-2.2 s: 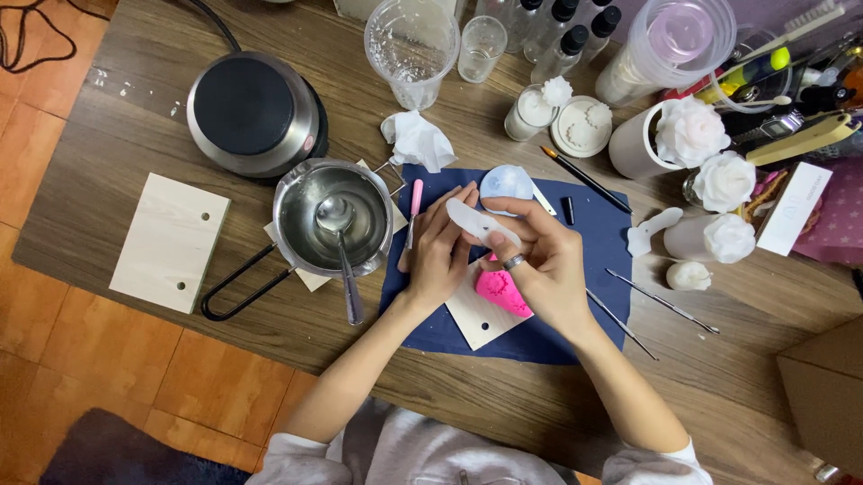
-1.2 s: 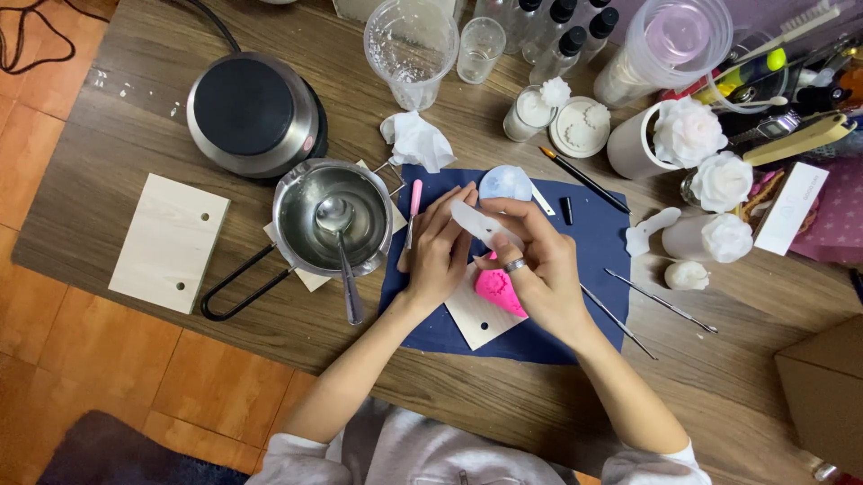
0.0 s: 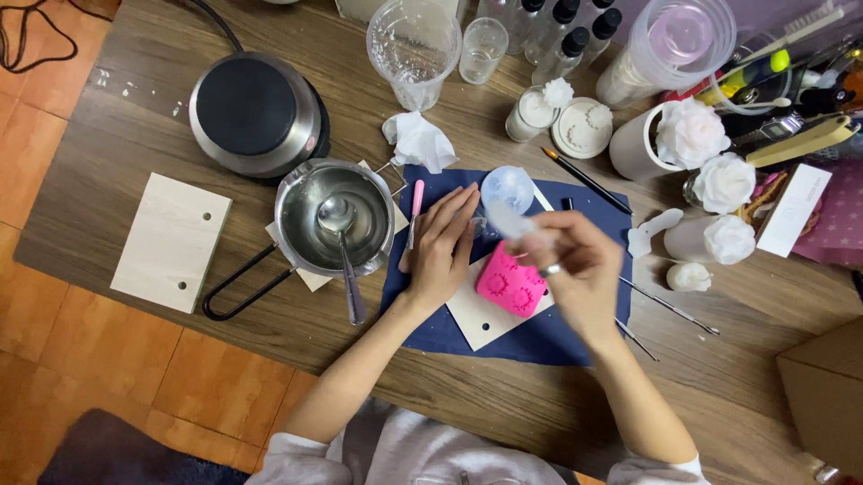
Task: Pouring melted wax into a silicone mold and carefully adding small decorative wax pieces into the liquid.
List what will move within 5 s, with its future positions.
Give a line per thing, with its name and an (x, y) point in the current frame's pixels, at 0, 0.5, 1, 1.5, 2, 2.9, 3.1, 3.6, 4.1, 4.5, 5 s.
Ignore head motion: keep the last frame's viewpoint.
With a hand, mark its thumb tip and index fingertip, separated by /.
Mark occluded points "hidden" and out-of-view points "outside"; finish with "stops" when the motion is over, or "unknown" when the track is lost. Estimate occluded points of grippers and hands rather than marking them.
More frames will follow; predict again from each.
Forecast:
translucent white wick holder: (515, 226) (480, 226) (480, 223) (479, 225) (481, 225) (478, 221) (475, 220) (470, 220) (469, 220) (465, 216) (463, 215)
left hand: (470, 221)/(480, 193) (467, 228)/(479, 193) (468, 229)/(479, 193) (471, 228)/(480, 193) (473, 226)/(480, 193) (475, 228)/(485, 194) (483, 232)/(484, 195) (463, 245)/(441, 179) (451, 221)/(444, 175) stops
right hand: (520, 238)/(522, 221) (488, 240)/(477, 216) (492, 236)/(480, 218) (490, 234)/(479, 219) (495, 237)/(482, 208) (491, 231)/(479, 207) (490, 230)/(478, 209) (484, 231)/(478, 205) (480, 228)/(477, 200) (476, 227)/(473, 199) (475, 228)/(470, 199)

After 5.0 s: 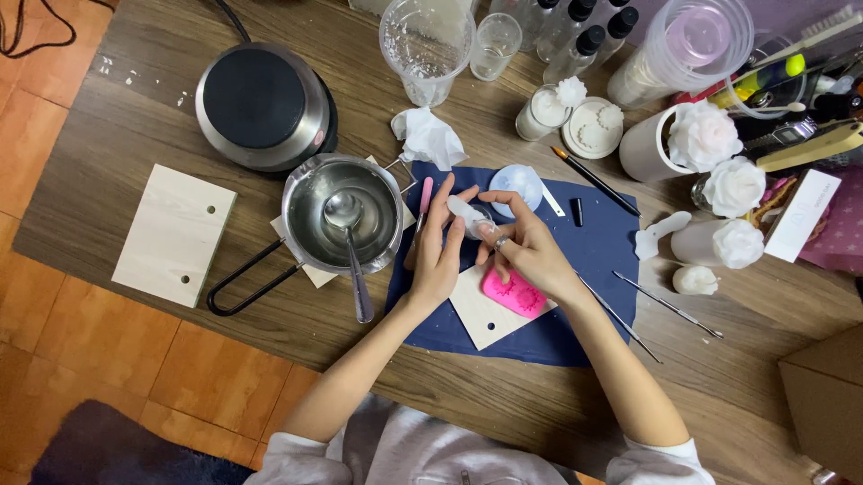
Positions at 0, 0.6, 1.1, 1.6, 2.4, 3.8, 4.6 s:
wooden board with two holes: (494, 303) (494, 303) (494, 303) (504, 308) (507, 305) (507, 290) (509, 292)
left hand: (458, 220)/(451, 175) (451, 232)/(439, 188) (466, 313)/(448, 267) (497, 332)/(496, 296) (473, 309)/(504, 284) (532, 341)/(525, 289) (532, 305)/(527, 285)
right hand: (482, 230)/(478, 200) (542, 234)/(536, 207) (571, 310)/(582, 273) (515, 341)/(548, 280) (521, 339)/(541, 288) (545, 306)/(532, 274) (549, 288)/(545, 296)

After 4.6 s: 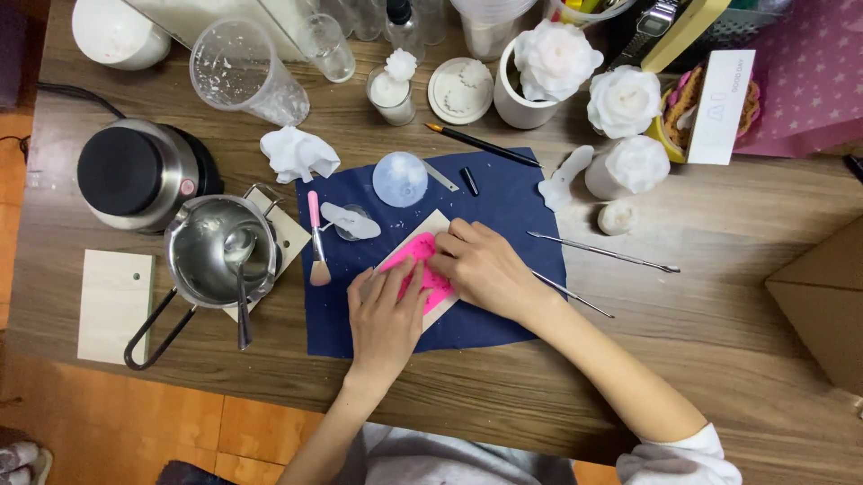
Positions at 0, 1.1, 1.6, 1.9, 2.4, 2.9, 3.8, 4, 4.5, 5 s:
steel melting pot with black handle: (222, 252) (222, 252) (222, 252) (222, 252) (222, 252) (229, 247) (67, 167) stops
metal spoon: (241, 286) (241, 284) (247, 269) (240, 266) (249, 264) (252, 264) (117, 183) stops
left hand: (433, 284)/(421, 265) (387, 339)/(375, 313) (326, 348)/(325, 330) (224, 346)/(221, 328) (246, 337)/(246, 328) (151, 330)/(183, 300) outside/(20, 251) outside/(28, 246) (307, 343)/(313, 328) (380, 260)/(384, 268)
right hand: (450, 262)/(447, 271) (245, 320)/(230, 306) (256, 273)/(254, 268) (245, 285)/(259, 265) (256, 290)/(258, 274) (274, 325)/(277, 262) (362, 382)/(349, 359) (363, 382)/(356, 362) (467, 268)/(462, 257) (427, 262)/(423, 250)

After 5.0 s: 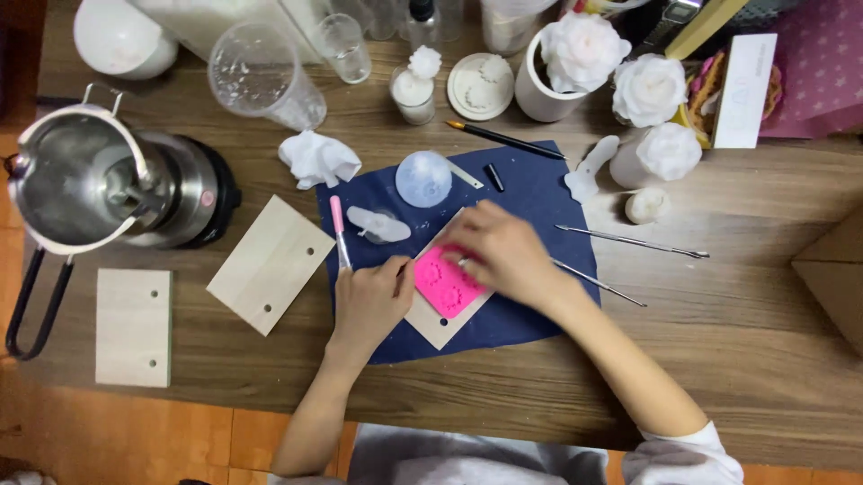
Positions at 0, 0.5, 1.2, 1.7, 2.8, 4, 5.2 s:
round translucent silicone mold: (423, 178) (423, 178) (423, 178) (423, 178) (427, 213) (434, 236) (438, 243)
left hand: (402, 262)/(406, 270) (406, 274)/(410, 269) (407, 276)/(413, 277) (417, 266)/(413, 269) (420, 292)/(421, 290) (418, 261)/(422, 250) (425, 268)/(419, 247)
right hand: (451, 261)/(447, 249) (421, 263)/(427, 264) (432, 237)/(445, 249) (507, 235)/(509, 220) (414, 259)/(418, 173) (434, 263)/(426, 216) (426, 273)/(423, 223)

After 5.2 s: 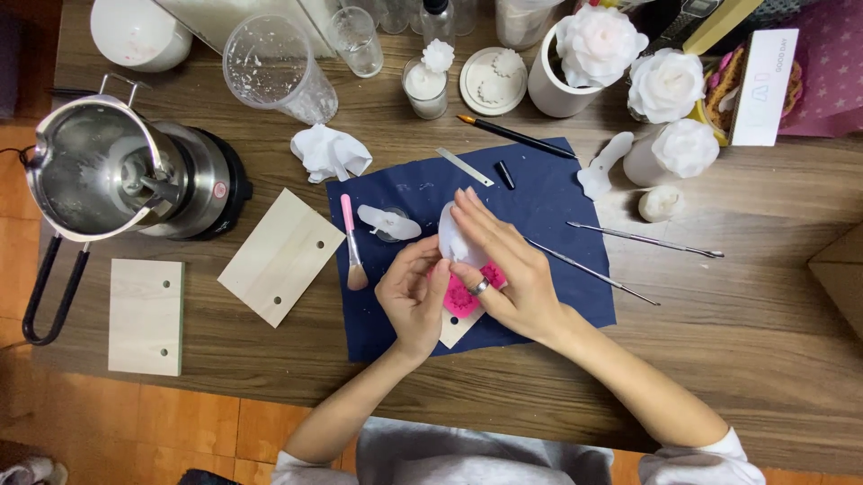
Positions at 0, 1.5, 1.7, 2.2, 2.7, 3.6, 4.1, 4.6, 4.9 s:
round translucent silicone mold: (461, 234) (466, 243) (467, 243) (470, 253) stops
left hand: (448, 259)/(441, 238) (449, 260)/(462, 249) (453, 255)/(469, 248) (450, 262)/(456, 238) (457, 263)/(460, 251) (465, 271)/(439, 252) (469, 264)/(441, 242) (470, 263)/(441, 240) (468, 264)/(442, 251)
right hand: (451, 264)/(450, 213) (462, 272)/(464, 246) (463, 275)/(465, 245) (451, 282)/(452, 245) (460, 283)/(455, 233) (475, 262)/(459, 220) (474, 250)/(457, 212) (482, 239)/(461, 209) (485, 236)/(463, 205)

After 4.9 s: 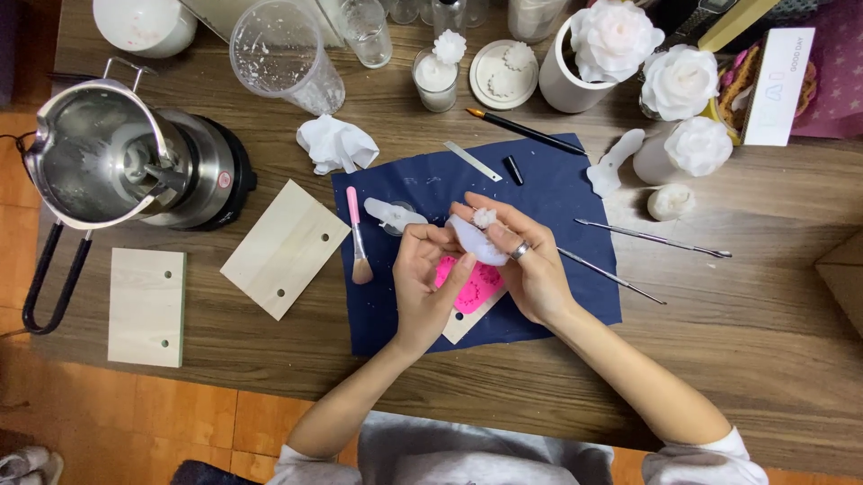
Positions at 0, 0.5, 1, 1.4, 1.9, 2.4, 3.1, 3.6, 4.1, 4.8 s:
round translucent silicone mold: (477, 241) (468, 251) (508, 263) (517, 274) (511, 266) (511, 266) (511, 266) (511, 266) hidden hidden
small white wax flowers: (485, 218) (501, 218) (528, 205) (521, 207) (527, 213) (527, 227) (499, 237) (473, 237) (477, 239) (479, 240)
left hand: (472, 254)/(445, 241) (454, 262)/(435, 247) (486, 261)/(477, 234) (506, 271)/(514, 251) outside/(580, 483) (506, 433)/(511, 450) (504, 276)/(492, 280) (457, 252)/(468, 253) (458, 257)/(457, 251) (456, 252)/(463, 257)
right hand: (490, 226)/(467, 195) (519, 204)/(482, 180) (575, 183)/(506, 161) (582, 184)/(499, 164) (595, 189)/(507, 165) (596, 204)/(504, 178) (548, 225)/(488, 191) (501, 234)/(472, 228) (472, 252)/(478, 248) (480, 248)/(483, 253)

